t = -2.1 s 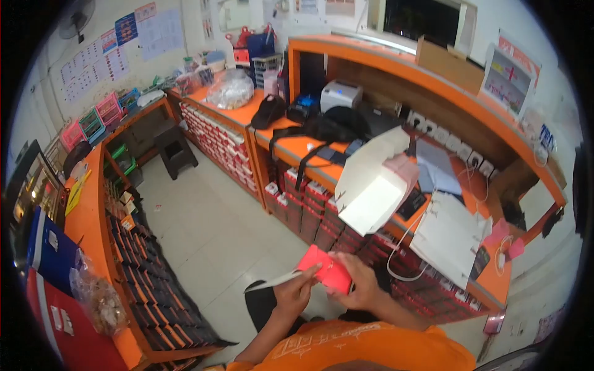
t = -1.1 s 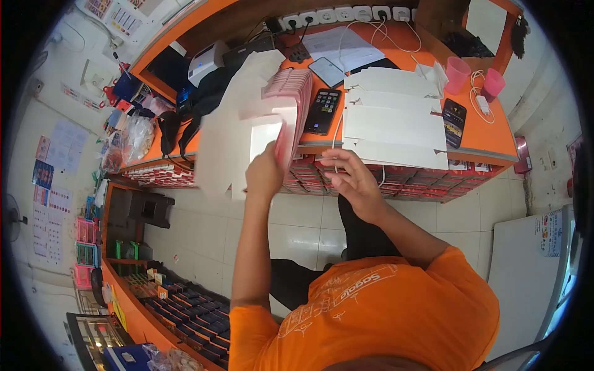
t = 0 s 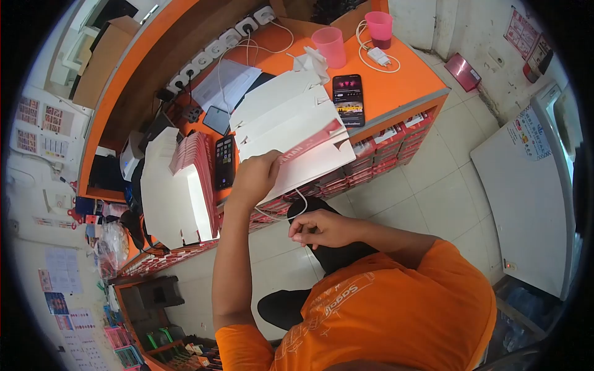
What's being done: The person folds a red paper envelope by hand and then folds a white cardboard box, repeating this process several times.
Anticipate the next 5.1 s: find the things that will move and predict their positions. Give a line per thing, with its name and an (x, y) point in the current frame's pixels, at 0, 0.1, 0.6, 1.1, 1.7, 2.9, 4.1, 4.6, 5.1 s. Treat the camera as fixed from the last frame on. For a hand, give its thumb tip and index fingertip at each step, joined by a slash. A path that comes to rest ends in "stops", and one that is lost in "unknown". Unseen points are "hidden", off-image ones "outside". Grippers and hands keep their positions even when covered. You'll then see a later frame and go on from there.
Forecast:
red and white cardboard box: (290, 125) (284, 119) (233, 213) (228, 265) (221, 270) (215, 316) (214, 292) (172, 224) (190, 203)
left hand: (281, 163)/(278, 158) (264, 156)/(262, 150) (240, 312)/(236, 235) (232, 275)/(222, 257) (224, 282)/(228, 271) (199, 325)/(199, 315) (237, 295)/(221, 279) (200, 233)/(194, 218) (254, 187)/(235, 162)
right hand: (296, 238)/(294, 236) (298, 240)/(290, 228) (289, 239)/(266, 235) (278, 263)/(252, 230) (266, 294)/(222, 272) (223, 319)/(209, 308) (201, 281)/(190, 250) (233, 245)/(223, 228) (265, 232)/(259, 232)

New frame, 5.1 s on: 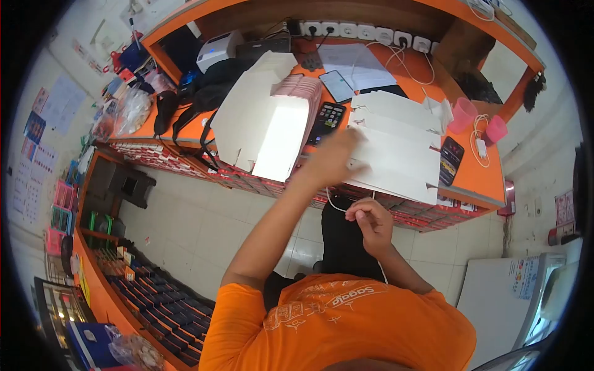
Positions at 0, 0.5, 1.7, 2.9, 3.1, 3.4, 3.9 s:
red and white cardboard box: (394, 147) (393, 131) (396, 144) (202, 266) (204, 265) (199, 266) (208, 255)
left hand: (361, 167)/(359, 136) (384, 166)/(379, 160) (366, 182)/(376, 166) (217, 278)/(222, 272) (218, 281)/(231, 276) (210, 277)/(231, 271) (227, 264)/(248, 262)
right hand: (357, 211)/(351, 207) (378, 209)/(371, 208) (398, 201)/(397, 177) (231, 282)/(217, 240) (227, 294)/(207, 272) (224, 297)/(211, 269) (231, 284)/(216, 253)

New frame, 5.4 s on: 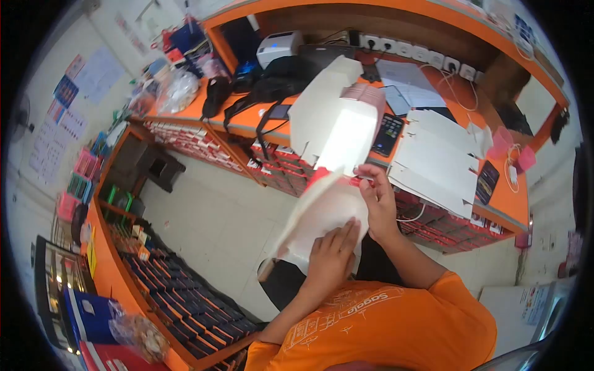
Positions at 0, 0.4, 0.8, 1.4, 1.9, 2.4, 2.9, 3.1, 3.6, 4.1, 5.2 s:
red and white cardboard box: (323, 218) (330, 127) (339, 128) stops
red and white cardboard box: (436, 162) (436, 162) (436, 162) (444, 149) (443, 149) (440, 153) (440, 167) (447, 163) (399, 170) (324, 207) (336, 230)
left hand: (352, 248)/(356, 219) (354, 150)/(356, 136) (428, 191)/(433, 159) (441, 177)/(437, 171) (437, 178)/(435, 174) (443, 175)/(435, 171) (432, 212)/(445, 199) (443, 224)/(443, 183) (411, 194)/(416, 184) (350, 235)/(362, 248) (329, 237)/(337, 227)
right hand: (362, 179)/(363, 164) (432, 184)/(435, 171) (424, 207)/(419, 207) (426, 217)/(416, 217) (423, 227)/(415, 220) (435, 208)/(425, 192) (460, 195)/(446, 181) (452, 193)/(439, 185) (448, 224)/(433, 172) (356, 276)/(354, 230) (352, 236)/(368, 187)

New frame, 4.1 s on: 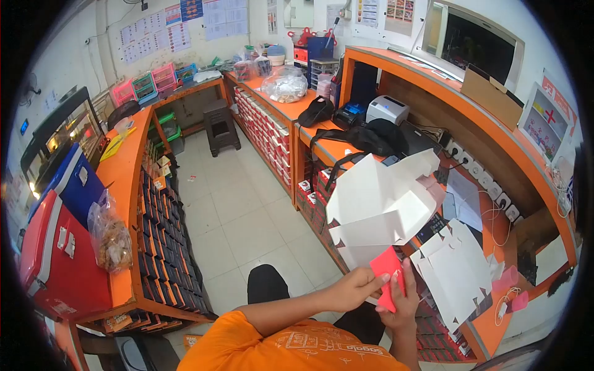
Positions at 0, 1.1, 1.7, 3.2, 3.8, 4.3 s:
red and white cardboard box: (373, 246) (371, 268) (387, 216) (401, 205) stops
red and white cardboard box: (455, 271) (455, 271) (455, 271) (475, 278) (369, 263) (319, 266)
left hand: (388, 272)/(384, 290) (363, 270)/(374, 265) (393, 259)/(412, 240) (447, 308)/(463, 272) (371, 279)/(380, 276) (344, 289)/(346, 295)
right hand: (371, 307)/(390, 271) (384, 276)/(414, 248) (434, 268)/(447, 249) (446, 291)/(446, 277) (384, 309)/(395, 275) (348, 311)/(356, 280)

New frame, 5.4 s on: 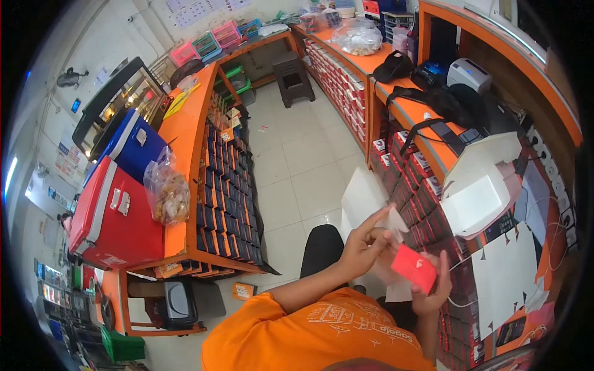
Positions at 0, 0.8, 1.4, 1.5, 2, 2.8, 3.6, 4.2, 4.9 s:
red and white cardboard box: (397, 255) (397, 260) (460, 209) (466, 183) (473, 191) stops
red and white cardboard box: (506, 276) (506, 276) (506, 276) (506, 276) (506, 276) (519, 278) (527, 290) (398, 217) (317, 249)
left hand: (386, 231)/(391, 210) (402, 266)/(416, 252) (412, 311)/(440, 285) (411, 310)/(440, 287) (448, 307)/(469, 296) (504, 296)/(503, 281) (504, 296)/(518, 297) (372, 294)/(384, 273) (309, 262)/(321, 277)
right hand: (413, 286)/(442, 246) (415, 266)/(441, 246) (510, 205)/(506, 202) (517, 191)/(517, 190) (454, 293)/(445, 294) (459, 313)/(456, 306) (482, 334)/(507, 307) (390, 303)/(387, 290) (313, 299)/(312, 276)

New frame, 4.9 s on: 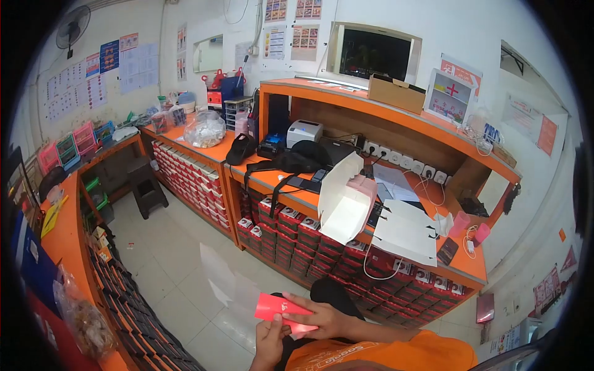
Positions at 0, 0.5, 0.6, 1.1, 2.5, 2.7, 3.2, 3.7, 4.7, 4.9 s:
red and white cardboard box: (265, 301) (278, 319) (276, 320) (292, 301) (342, 206) (342, 206) (342, 206) (342, 206) (342, 206) hidden
red and white cardboard box: (407, 232) (407, 232) (407, 232) (407, 232) (407, 232) (407, 232) (405, 226) (414, 211) (414, 173) (361, 194)
left hand: (269, 311)/(287, 316) (239, 310)/(230, 295) (232, 308)/(223, 295) (285, 304)/(292, 297) (266, 300)/(256, 310) (263, 305)/(255, 315) (266, 294)/(258, 302) (252, 266)/(246, 258) (305, 257)/(303, 243) (349, 267)/(357, 245)
right hand: (297, 334)/(284, 311) (295, 327)/(294, 285) (294, 332)/(293, 286) (320, 289)/(320, 256) (405, 260)/(406, 248) (401, 258)/(401, 243) (409, 255)/(406, 241) (422, 223)/(420, 221) (435, 197)/(431, 186) (387, 226)/(380, 214)

